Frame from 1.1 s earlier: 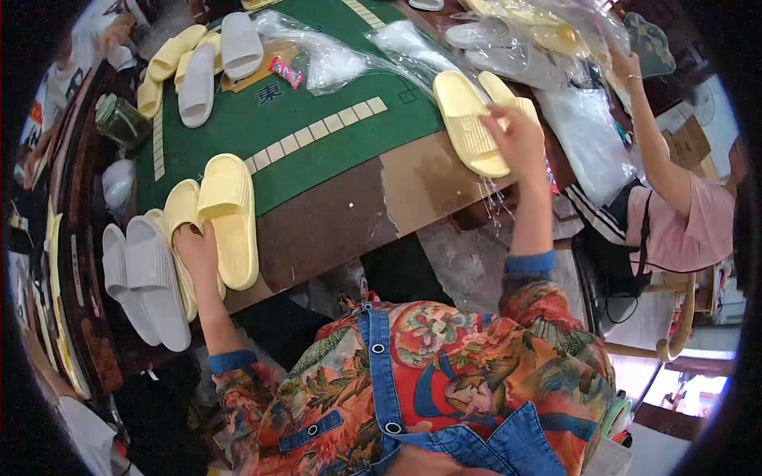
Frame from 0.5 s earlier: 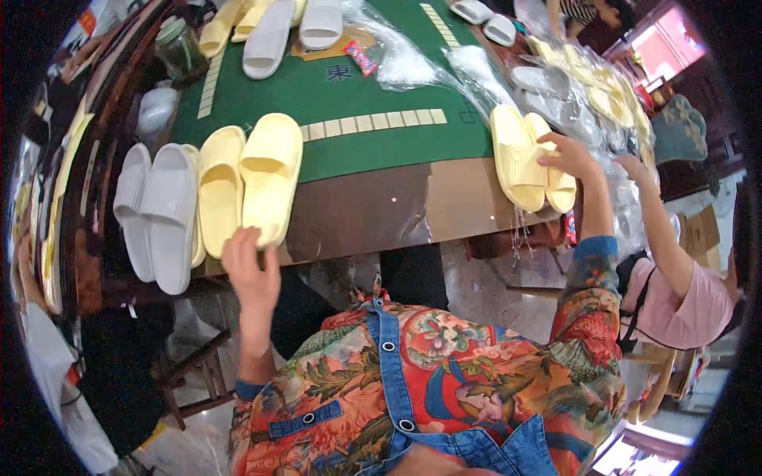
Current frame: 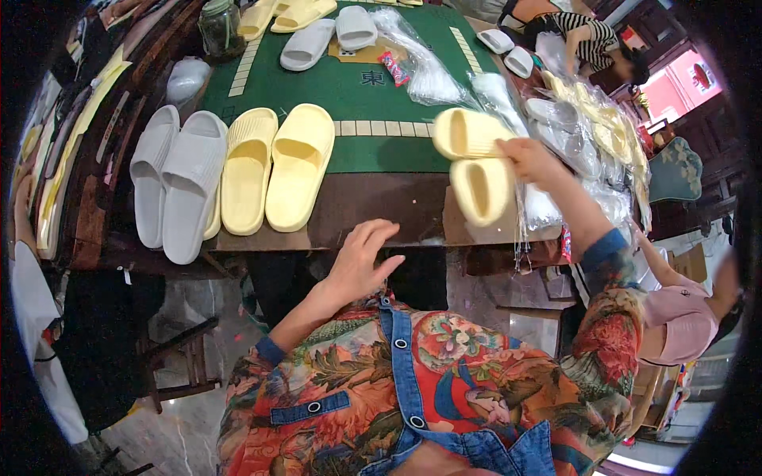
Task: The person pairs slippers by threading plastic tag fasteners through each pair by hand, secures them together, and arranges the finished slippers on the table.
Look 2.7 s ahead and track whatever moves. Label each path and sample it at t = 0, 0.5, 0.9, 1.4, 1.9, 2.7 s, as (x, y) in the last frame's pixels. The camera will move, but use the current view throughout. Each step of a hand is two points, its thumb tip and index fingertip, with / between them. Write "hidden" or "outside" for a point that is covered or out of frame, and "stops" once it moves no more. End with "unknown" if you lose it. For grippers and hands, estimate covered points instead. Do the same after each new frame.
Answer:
yellow slipper: (481, 190) (368, 210) (372, 199) stops
yellow slipper: (474, 134) (423, 163) (422, 192) (430, 191) stops
thin plastic tag fastener: hidden hidden hidden (374, 111) (384, 134) (392, 154)
left hand: (398, 259)/(394, 230) (344, 182)/(320, 156) (377, 188)/(368, 153) (390, 127)/(382, 127) (380, 141)/(375, 130) (398, 181)/(401, 171)
right hand: (498, 142)/(498, 158) (465, 143)/(453, 145) (402, 174)/(402, 175) (414, 173)/(415, 174) (398, 138)/(396, 136) (398, 144)/(402, 144)

